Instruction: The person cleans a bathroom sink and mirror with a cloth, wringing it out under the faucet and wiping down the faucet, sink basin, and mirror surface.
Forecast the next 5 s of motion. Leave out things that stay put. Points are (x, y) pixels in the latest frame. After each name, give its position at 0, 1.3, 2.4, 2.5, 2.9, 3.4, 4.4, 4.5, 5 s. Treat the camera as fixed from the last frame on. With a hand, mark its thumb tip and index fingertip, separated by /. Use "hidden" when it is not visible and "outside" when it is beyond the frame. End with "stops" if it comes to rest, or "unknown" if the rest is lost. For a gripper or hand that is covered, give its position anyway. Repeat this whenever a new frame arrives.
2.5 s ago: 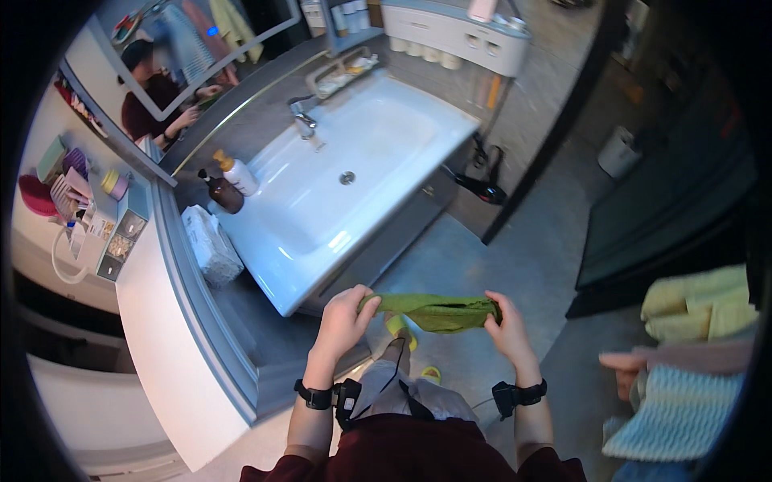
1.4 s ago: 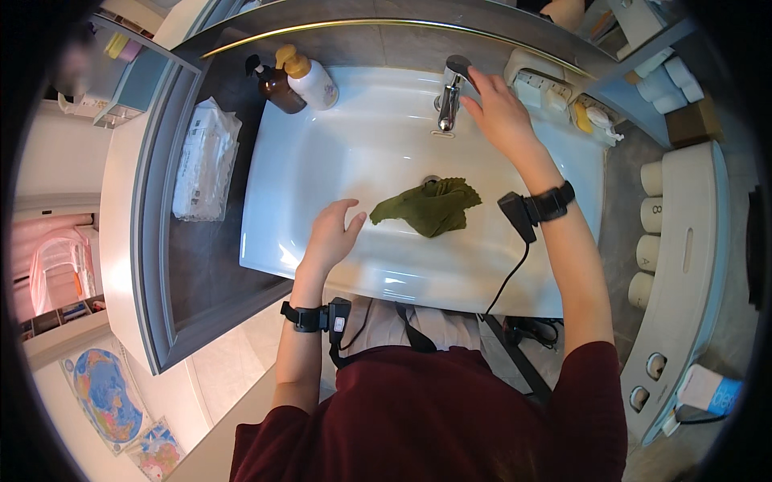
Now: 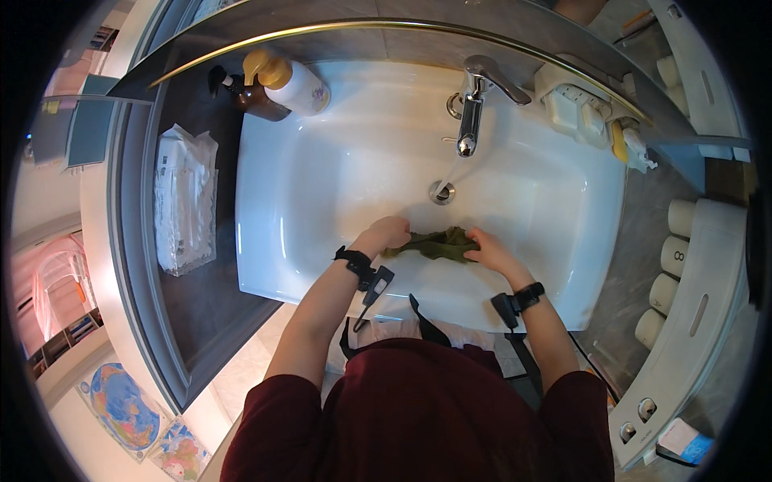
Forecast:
green cloth: (437, 245) (458, 246) (458, 246) (458, 246) (458, 246) (436, 233) stops
chrome faucet handle: (499, 78) (499, 78) (499, 78) (499, 78) (499, 78) (499, 78) (501, 88) (502, 89) (507, 101)
mirrored cabinet door: hidden outside hidden hidden (38, 268) stops
left hand: (405, 237)/(403, 235) (410, 298)/(405, 286) (307, 360)/(295, 340) (302, 353)/(291, 334) (347, 295)/(340, 277) (399, 209)/(397, 182) (491, 143)/(522, 114) (493, 142)/(523, 112) (501, 105)/(506, 96)
right hand: (465, 256)/(468, 236) (702, 155)/(671, 88) (204, 464)/outside (203, 463)/outside (395, 322)/(386, 291) (450, 236)/(457, 214) (444, 216)/(444, 198) (444, 217)/(443, 198) (466, 245)/(476, 219)

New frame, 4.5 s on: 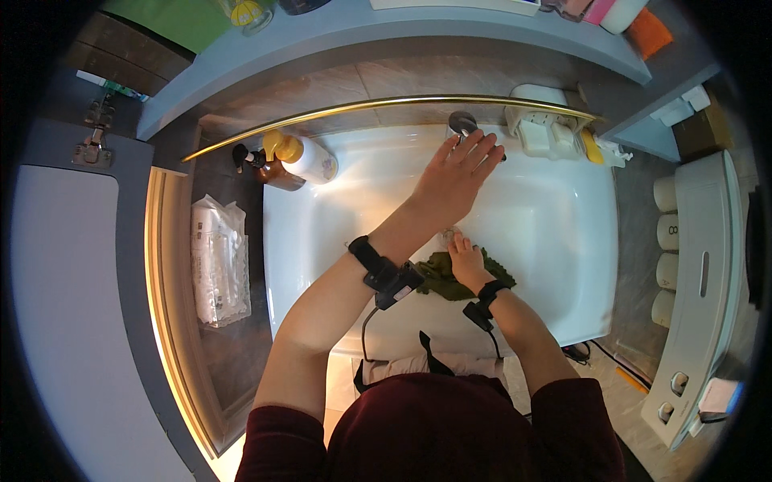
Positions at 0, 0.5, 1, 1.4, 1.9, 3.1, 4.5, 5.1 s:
green cloth: (449, 276) (449, 276) (449, 276) (449, 276) (451, 273) (463, 267) (445, 263) (445, 263)
left hand: (479, 181)/(498, 149) (481, 147)/(483, 138) (477, 143)/(482, 142) (479, 133)/(476, 136) (449, 168)/(455, 143) (396, 276)/(396, 269) (382, 297)/(379, 292) (381, 299)/(380, 294)
right hand: (455, 260)/(452, 242) (479, 281)/(485, 255) (488, 292)/(495, 273) (487, 293)/(493, 275) (479, 292)/(487, 290) (525, 289)/(513, 273) (481, 301)/(488, 286) (482, 301)/(488, 287)

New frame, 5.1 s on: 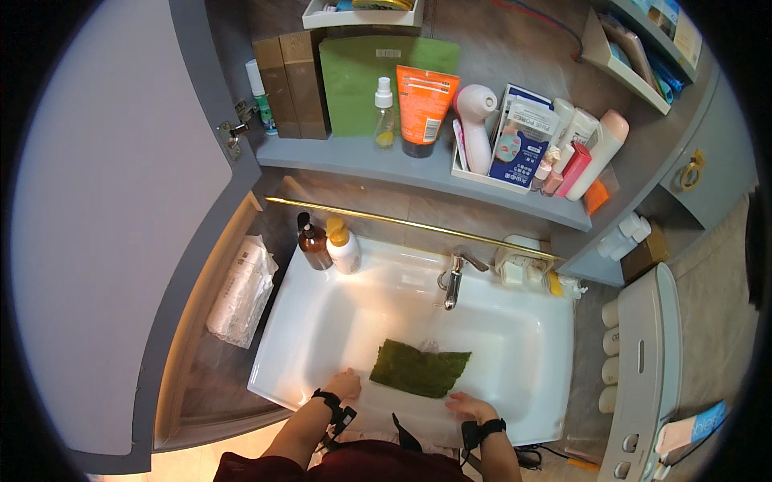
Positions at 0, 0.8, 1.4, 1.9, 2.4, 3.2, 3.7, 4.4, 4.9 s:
green cloth: (419, 370) (413, 358) (401, 355) (413, 370) (405, 369) stops
left hand: (354, 387)/(353, 384) (413, 359)/(396, 356) (403, 336)/(406, 347) (397, 362)/(385, 354) (374, 362)/(364, 352) (377, 368)/(370, 362) (379, 370)/(372, 364) (381, 369)/(375, 363) (375, 364)/(364, 352)
right hand: (445, 405)/(451, 397) (404, 372)/(423, 359) (397, 350)/(401, 363) (437, 367)/(443, 365) (448, 385)/(452, 377) (446, 389)/(449, 384) (448, 383)/(452, 376) (474, 292)/(483, 265) (470, 307)/(487, 279)

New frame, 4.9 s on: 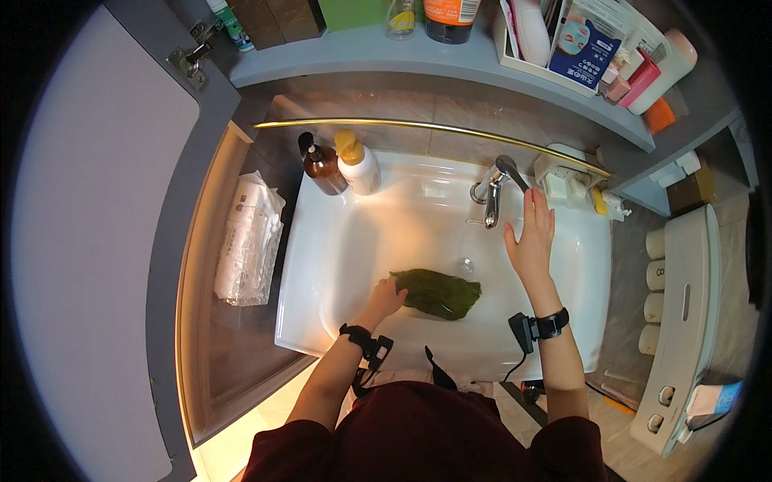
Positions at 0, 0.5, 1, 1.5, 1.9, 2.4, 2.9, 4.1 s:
left hand: (406, 292)/(393, 279) (431, 280)/(406, 271) (426, 260)/(438, 271) (433, 273)/(434, 280) (440, 282)/(438, 287) (413, 309)/(402, 291) (416, 316)/(404, 290) (421, 291)/(401, 279)
right hand: (512, 225)/(530, 194) (466, 291)/(487, 290) (433, 277)/(429, 281) (426, 279)/(431, 296) (441, 285)/(447, 291) (468, 311)/(478, 297) (465, 308)/(476, 295) (454, 289)/(474, 281)

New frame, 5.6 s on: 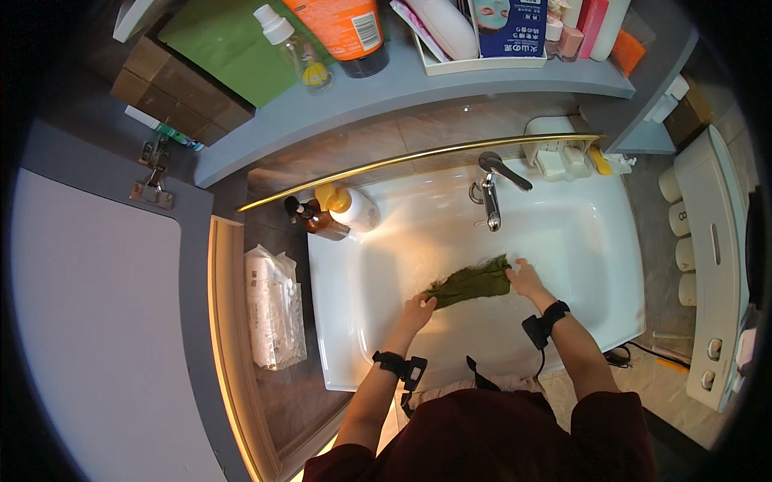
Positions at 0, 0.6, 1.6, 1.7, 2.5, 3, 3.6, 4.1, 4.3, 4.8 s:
green cloth: (470, 283) (446, 298) (456, 291) (458, 285) (456, 292) (457, 281) (471, 290) (474, 308) stops
left hand: (435, 297)/(422, 290) (430, 274)/(451, 283) (433, 291)/(429, 290) (428, 301)/(415, 290) (440, 303)/(437, 287) (443, 281)/(438, 266) (459, 324)/(471, 296) (461, 307)/(482, 295) (464, 307)/(475, 295) (461, 303)/(460, 299)
right hand: (506, 270)/(517, 258) (442, 298)/(444, 298) (478, 287)/(486, 275) (492, 292)/(500, 270) (474, 303)/(472, 270) (464, 293)/(462, 289) (473, 281)/(462, 291) (458, 324)/(465, 323) (461, 328)/(471, 323) (466, 316)/(473, 306)

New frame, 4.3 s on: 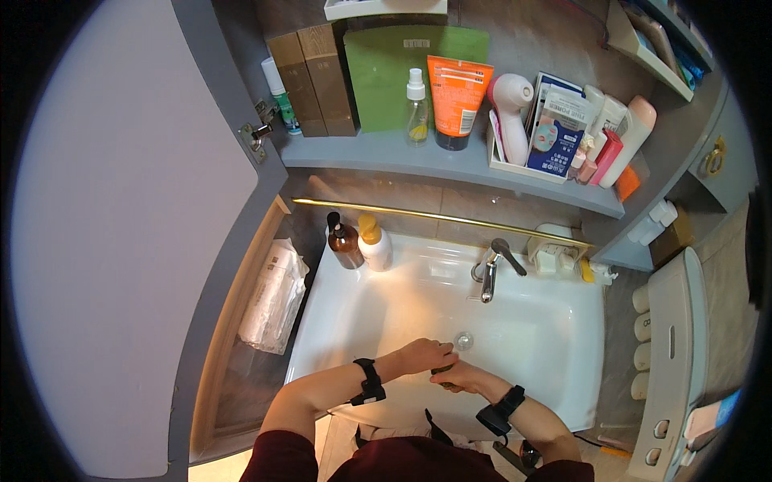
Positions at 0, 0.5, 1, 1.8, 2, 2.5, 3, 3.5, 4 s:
green cloth: (444, 368) (440, 367) (457, 363) (447, 382) (444, 378) (438, 370) (453, 368) (444, 387) hidden
left hand: (438, 364)/(451, 356) (433, 364)/(433, 360) (428, 362)/(456, 353) (443, 376)/(444, 372) (435, 376)/(434, 374) (429, 367)/(431, 364) (436, 369)/(456, 361) (435, 382)/(444, 378) (428, 370)/(429, 365)
right hand: (430, 380)/(440, 379) (434, 375)/(442, 369) (444, 373)/(442, 374) (436, 397)/(447, 396) (433, 391)/(443, 393) (427, 380)/(436, 379) (436, 383)/(447, 385) (432, 401)/(446, 402) (421, 379)/(431, 384)

